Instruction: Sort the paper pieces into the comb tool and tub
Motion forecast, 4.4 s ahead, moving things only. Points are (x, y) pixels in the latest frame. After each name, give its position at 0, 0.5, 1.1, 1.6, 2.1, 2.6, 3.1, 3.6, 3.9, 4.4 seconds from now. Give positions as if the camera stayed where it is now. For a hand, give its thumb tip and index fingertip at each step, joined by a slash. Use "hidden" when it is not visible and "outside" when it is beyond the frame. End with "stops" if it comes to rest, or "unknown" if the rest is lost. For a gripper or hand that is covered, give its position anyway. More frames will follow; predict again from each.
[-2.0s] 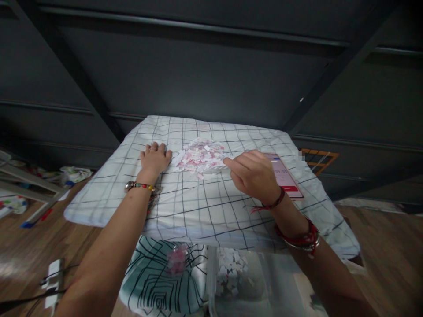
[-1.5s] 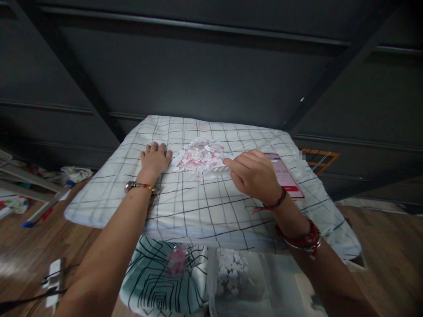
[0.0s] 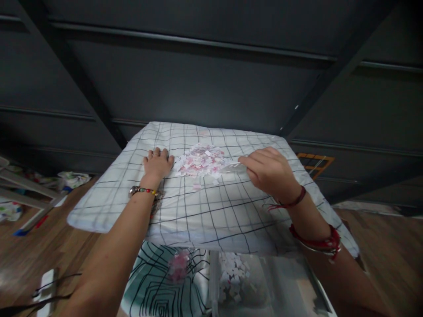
translucent white comb tool: (237, 167) (239, 172) (241, 173) (239, 171) (240, 169) (240, 173) (238, 173) (238, 174) (238, 175) (247, 185)
white paper piece: hidden hidden hidden hidden hidden (214, 176) (213, 178) (214, 188) (214, 189) (215, 196)
right hand: (250, 163)/(241, 167) (249, 169)/(243, 174) (251, 168)/(244, 173) (249, 168)/(242, 171) (249, 164)/(244, 167) (250, 168)/(243, 172) (248, 170)/(242, 174) (248, 170)/(239, 171) (248, 172)/(241, 174) (257, 179)/(247, 181)

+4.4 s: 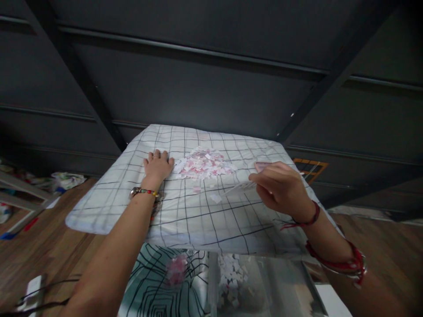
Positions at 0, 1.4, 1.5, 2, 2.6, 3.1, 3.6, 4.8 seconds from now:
translucent white comb tool: (247, 188) (247, 196) (251, 201) (254, 220) (282, 253) (232, 189) (214, 185) (212, 190)
white paper piece: (216, 198) (221, 208) (223, 213) (231, 227) (245, 267) hidden hidden hidden
right hand: (257, 182)/(247, 184) (257, 191)/(247, 194) (262, 195)/(252, 198) (265, 212)/(254, 217) (302, 253)/(287, 257) (244, 187)/(232, 183) (226, 183)/(215, 184) (221, 181)/(214, 185)

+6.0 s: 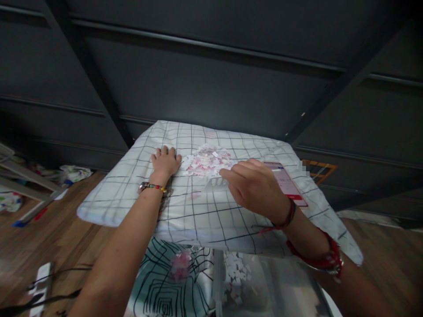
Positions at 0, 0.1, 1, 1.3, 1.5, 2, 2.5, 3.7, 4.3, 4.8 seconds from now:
translucent white comb tool: (221, 186) (221, 186) (225, 178) (226, 178) (228, 179) (226, 184) (227, 182) (225, 178) (226, 171) (225, 173)
right hand: (231, 177)/(223, 181) (230, 178)/(223, 181) (235, 173)/(227, 176) (238, 172)/(232, 177) (240, 173)/(233, 176) (238, 177)/(229, 181) (239, 178)/(229, 179) (234, 174)/(226, 174) (236, 167)/(228, 166) (235, 169)/(227, 170)

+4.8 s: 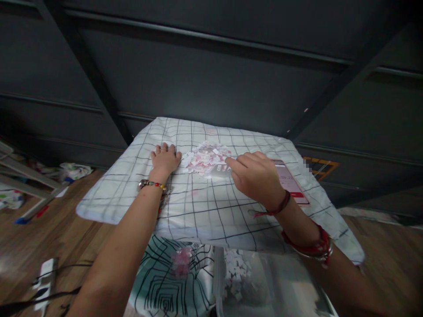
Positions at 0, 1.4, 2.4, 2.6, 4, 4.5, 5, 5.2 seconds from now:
translucent white comb tool: (225, 170) (244, 173) (216, 184) (217, 177) (196, 170) stops
right hand: (236, 166)/(227, 167) (255, 170)/(247, 169) (226, 181)/(217, 182) (226, 174)/(215, 173) (205, 167)/(198, 168) (202, 166)/(196, 165) (206, 167)/(200, 167) (201, 164)/(196, 164)

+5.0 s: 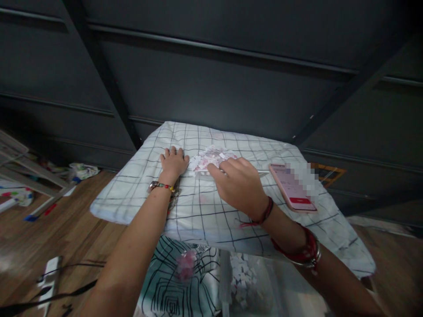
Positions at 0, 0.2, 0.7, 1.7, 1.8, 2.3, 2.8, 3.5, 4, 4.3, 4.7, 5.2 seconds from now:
translucent white comb tool: (209, 175) (206, 174) (206, 173) (203, 169) (204, 170) (214, 173) (218, 179) (206, 182) (228, 185) (239, 189) (253, 181) (250, 189)
left hand: (187, 156)/(182, 150) (186, 156)/(181, 150) (187, 156)/(182, 150) (187, 156)/(182, 151) (186, 155)/(182, 150) (186, 154)/(182, 151) (186, 154)/(182, 151) (181, 152)/(176, 143) (183, 155)/(176, 145) (182, 169)/(174, 159) (180, 167)/(175, 159) (196, 197)/(205, 186)
right hand: (217, 171)/(210, 171) (212, 168)/(206, 168) (214, 167)/(208, 166) (209, 163)/(203, 162) (211, 165)/(205, 165) (224, 167)/(215, 167) (227, 174)/(219, 172) (218, 180)/(207, 179) (242, 185)/(230, 184) (256, 188)/(243, 181) (267, 182)/(255, 176) (267, 188)/(253, 181)

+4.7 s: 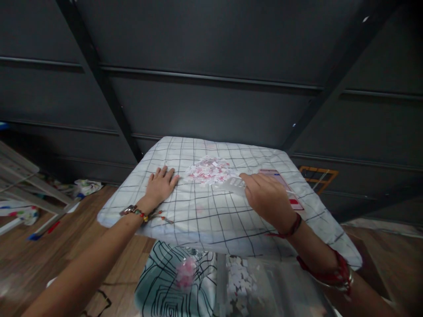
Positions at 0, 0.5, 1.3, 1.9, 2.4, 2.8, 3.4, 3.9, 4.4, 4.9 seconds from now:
translucent white comb tool: (238, 185) (235, 191) (210, 197) (167, 239) (221, 207) (230, 179) (231, 180) (236, 183) (232, 182) (239, 195)
pink paper piece: (200, 210) (200, 210) (186, 228) (173, 245) hidden hidden hidden hidden hidden hidden
white paper piece: hidden hidden hidden hidden hidden hidden (217, 183) (217, 186) (217, 187) (222, 197)
left hand: (177, 177)/(173, 170) (191, 203)/(200, 192) (173, 192)/(180, 183) (172, 192)/(179, 183) (172, 192)/(179, 184) (176, 172)/(177, 167) (180, 159)/(174, 155) (182, 162)/(176, 160) stops
right hand: (249, 185)/(240, 180) (248, 189)/(238, 184) (220, 193)/(211, 185) (189, 233)/(178, 223) (235, 201)/(222, 192) (244, 176)/(232, 171) (249, 177)/(234, 175) (256, 182)/(240, 180) (250, 179)/(235, 177) (263, 191)/(244, 189)

